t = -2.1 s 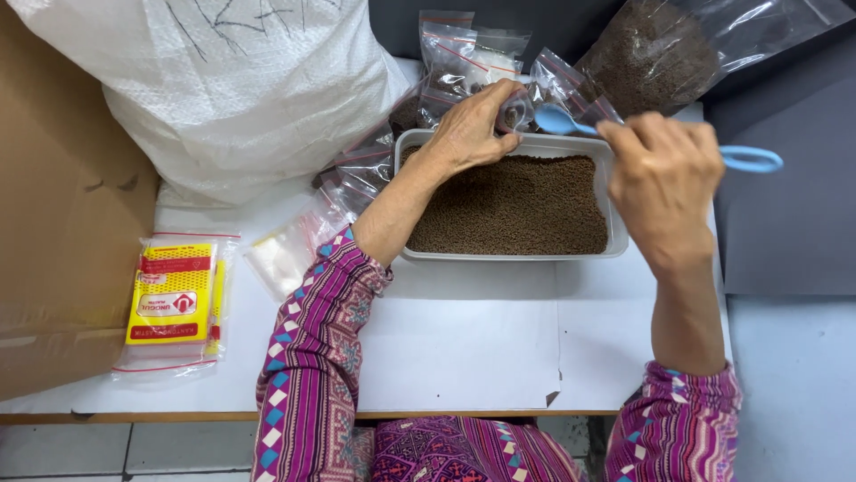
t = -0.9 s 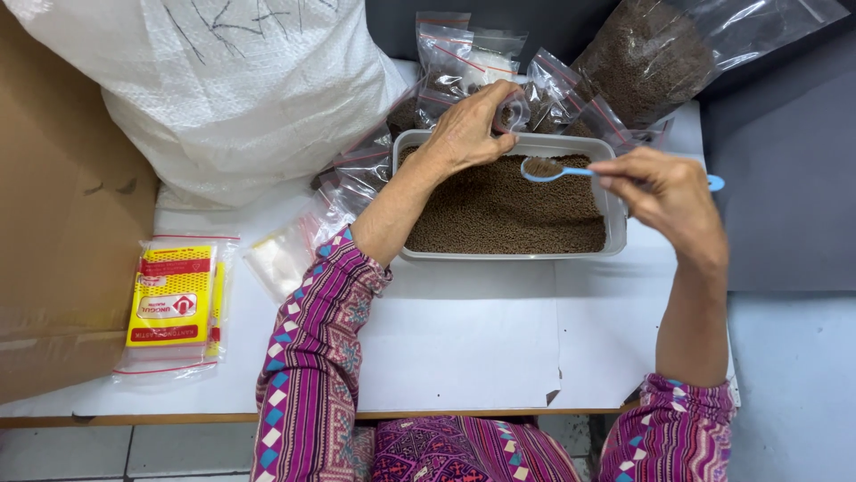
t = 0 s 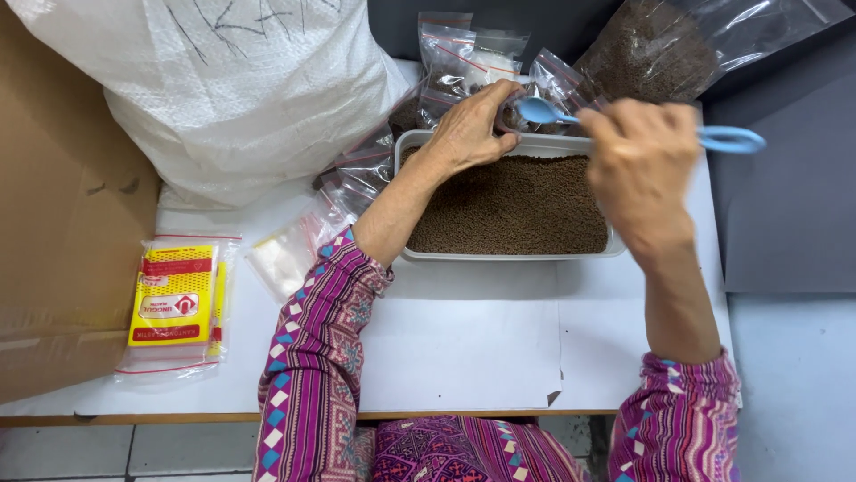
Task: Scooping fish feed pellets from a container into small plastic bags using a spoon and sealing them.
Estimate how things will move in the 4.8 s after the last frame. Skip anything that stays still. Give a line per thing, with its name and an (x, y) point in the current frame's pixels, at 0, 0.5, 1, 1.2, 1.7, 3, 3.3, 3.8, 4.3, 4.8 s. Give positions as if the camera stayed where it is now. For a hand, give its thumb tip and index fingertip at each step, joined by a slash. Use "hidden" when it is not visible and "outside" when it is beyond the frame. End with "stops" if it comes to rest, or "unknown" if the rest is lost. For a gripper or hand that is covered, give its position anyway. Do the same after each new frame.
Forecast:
light blue plastic spoon: (639, 127) (541, 199) (574, 194) (605, 186) (631, 126) (581, 199) (563, 202) (624, 157) (593, 95) (604, 110)
right hand: (604, 118)/(578, 117) (518, 205)/(504, 202) (560, 200)/(546, 189) (583, 192)/(573, 178) (603, 123)/(590, 111) (554, 203)/(539, 201) (540, 210)/(530, 203) (601, 164)/(593, 150) (564, 109)/(546, 101) (566, 106)/(553, 102)

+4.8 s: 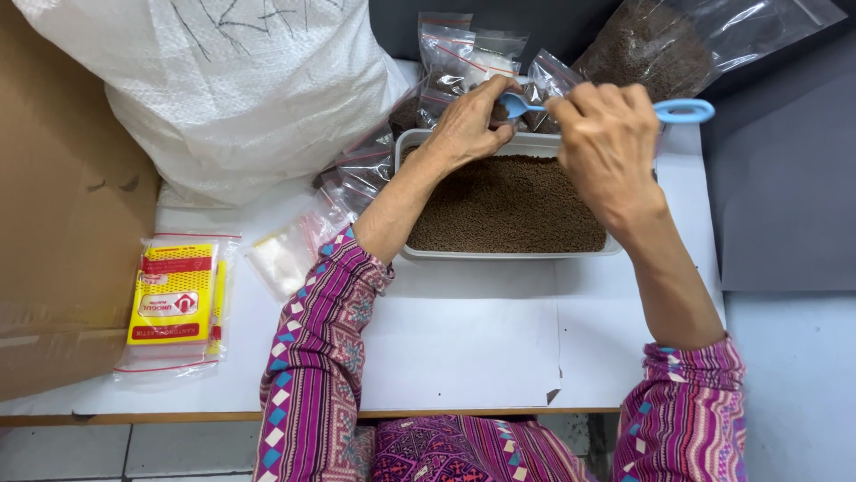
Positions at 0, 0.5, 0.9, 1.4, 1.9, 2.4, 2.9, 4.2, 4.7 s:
light blue plastic spoon: (606, 108) (601, 201) (566, 218) stops
small zip bag of pellets: (510, 107) (509, 102) (510, 101) (518, 96) (518, 110) (521, 113) (523, 111) (522, 94) (510, 102)
left hand: (511, 128)/(518, 93) (514, 120)/(520, 86) (514, 119)/(520, 82) (508, 77)/(521, 59) (524, 113)/(522, 87) (516, 101)/(513, 88) (521, 119)/(523, 103) (513, 120)/(508, 92) (515, 118)/(513, 94)
right hand: (568, 105)/(554, 101) (579, 196)/(569, 189) (542, 111)/(519, 94) (540, 79)/(535, 83) (546, 82)/(538, 81) (557, 84)/(545, 80) (564, 81)/(552, 78) (545, 104)/(564, 43) (542, 95)/(544, 87)

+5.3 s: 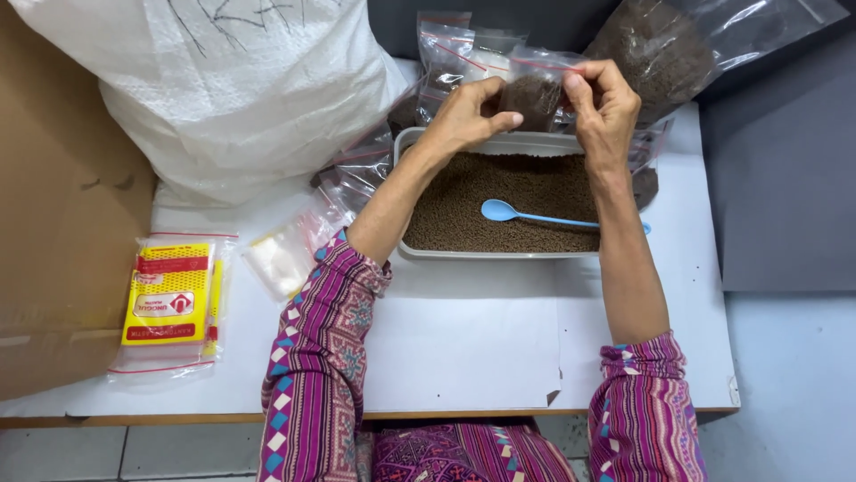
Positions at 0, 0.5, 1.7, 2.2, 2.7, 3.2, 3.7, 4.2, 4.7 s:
small zip bag of pellets: (536, 91) (511, 115) (496, 138) (498, 137) (500, 137) (502, 139) (513, 134) (512, 136) (517, 131)
left hand: (518, 120)/(518, 93) (523, 100)/(521, 96) (509, 123)/(509, 118) (513, 124)/(515, 122) (518, 122)/(520, 116) (520, 121)/(519, 116) (519, 112)/(513, 111) (521, 121)/(515, 120) (518, 105)/(512, 107)
right hand: (573, 73)/(569, 77) (544, 96)/(542, 96) (544, 123)/(539, 118) (540, 125)/(529, 123) (531, 121)/(525, 124) (528, 119)/(526, 126) (546, 111)/(540, 118) (538, 115)/(530, 119) (548, 106)/(544, 115)

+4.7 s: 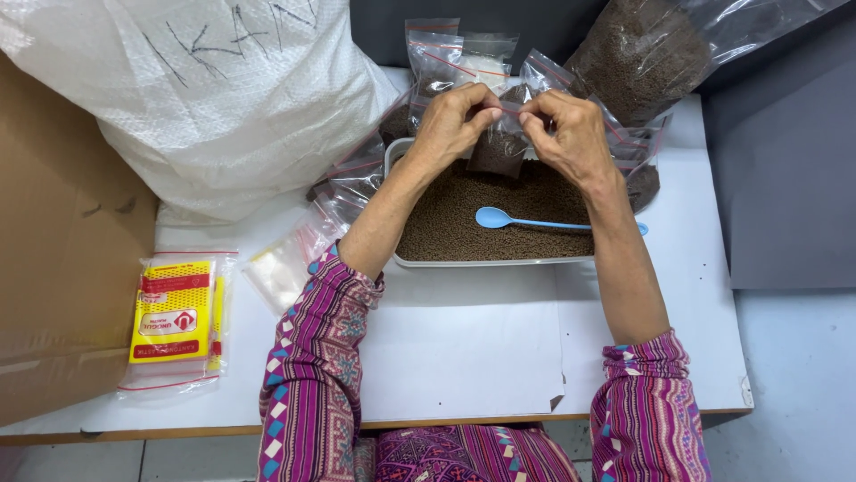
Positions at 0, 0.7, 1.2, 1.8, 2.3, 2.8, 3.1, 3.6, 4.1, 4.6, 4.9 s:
small zip bag of pellets: (500, 139) (499, 142) (507, 140) (495, 138) (494, 141) (492, 141) (499, 137) (497, 141) (501, 138) (494, 134) (513, 109)
left hand: (500, 112)/(494, 115) (501, 114)/(498, 115) (503, 118)/(498, 116) (497, 106)/(493, 110) (506, 118)/(502, 119) (507, 114)/(501, 115) (502, 107)/(497, 110) (503, 110)/(498, 115) (502, 111)/(495, 114) (496, 105)/(493, 108) (501, 102)/(498, 96)
right hand: (529, 113)/(526, 122) (517, 117)/(517, 123) (520, 110)/(522, 117) (521, 109)/(520, 111) (510, 116)/(515, 120) (511, 113)/(516, 111) (520, 106)/(521, 110) (514, 111)/(516, 106) (518, 105)/(522, 110) (517, 109)/(516, 100) (547, 85)/(543, 91)

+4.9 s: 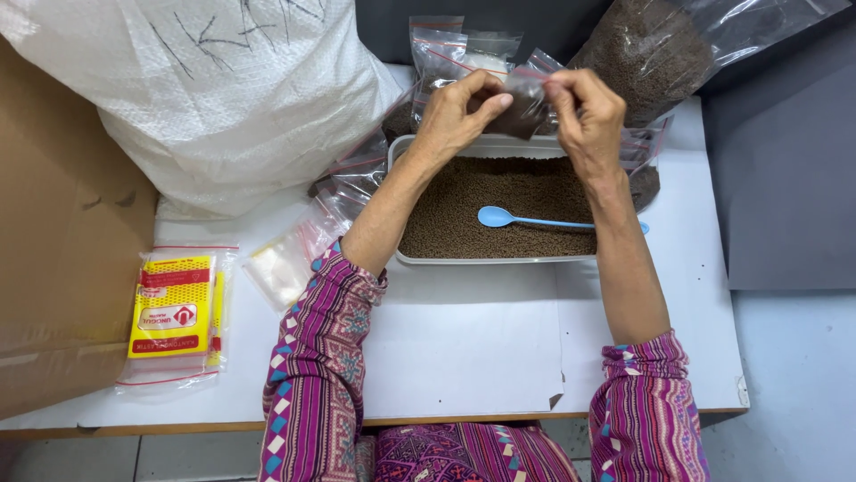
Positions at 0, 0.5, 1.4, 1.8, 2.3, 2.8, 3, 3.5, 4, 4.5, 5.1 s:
small zip bag of pellets: (519, 106) (509, 97) (521, 105) (529, 87) (503, 85) (452, 93) (450, 96) (442, 100) (450, 99) (450, 107) (450, 107)
left hand: (507, 99)/(504, 93) (501, 113)/(496, 92) (489, 125)/(488, 118) (491, 124)/(478, 142) (509, 158)/(472, 152) (494, 143)/(470, 149) (493, 142)/(470, 147) (493, 143)/(471, 149) (496, 145)/(474, 151) (486, 115)/(489, 115) (352, 207)/(372, 185)
right hand: (554, 83)/(550, 89) (540, 85)/(537, 90) (553, 87)/(549, 93) (562, 80)/(561, 82) (539, 66)/(532, 67) (469, 77)/(470, 85) (470, 89)/(470, 96) (460, 101)/(456, 96) (489, 93)/(466, 78) (520, 46)/(503, 36) (488, 118)/(485, 111)

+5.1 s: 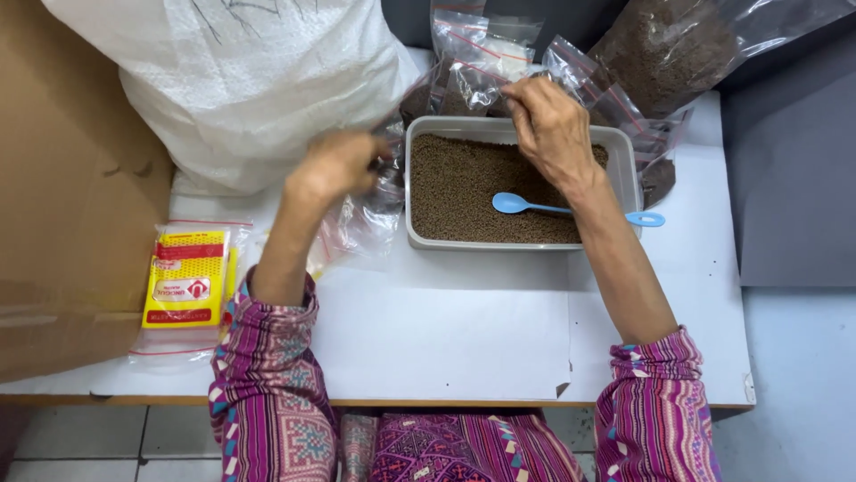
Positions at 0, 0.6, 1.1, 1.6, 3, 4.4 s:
small empty zip bag: (366, 214) (378, 177) (488, 140) (492, 137) (485, 125) (474, 126)
left hand: (369, 188)/(390, 166) (367, 162)/(369, 163) (470, 114)/(464, 117) (489, 142)/(490, 141) (483, 127)/(480, 126) (476, 124)/(487, 128)
right hand: (510, 101)/(508, 94) (505, 105)/(499, 100) (508, 129)/(495, 100) (515, 110)/(506, 106) (483, 135)/(480, 127) (477, 132)/(469, 114)

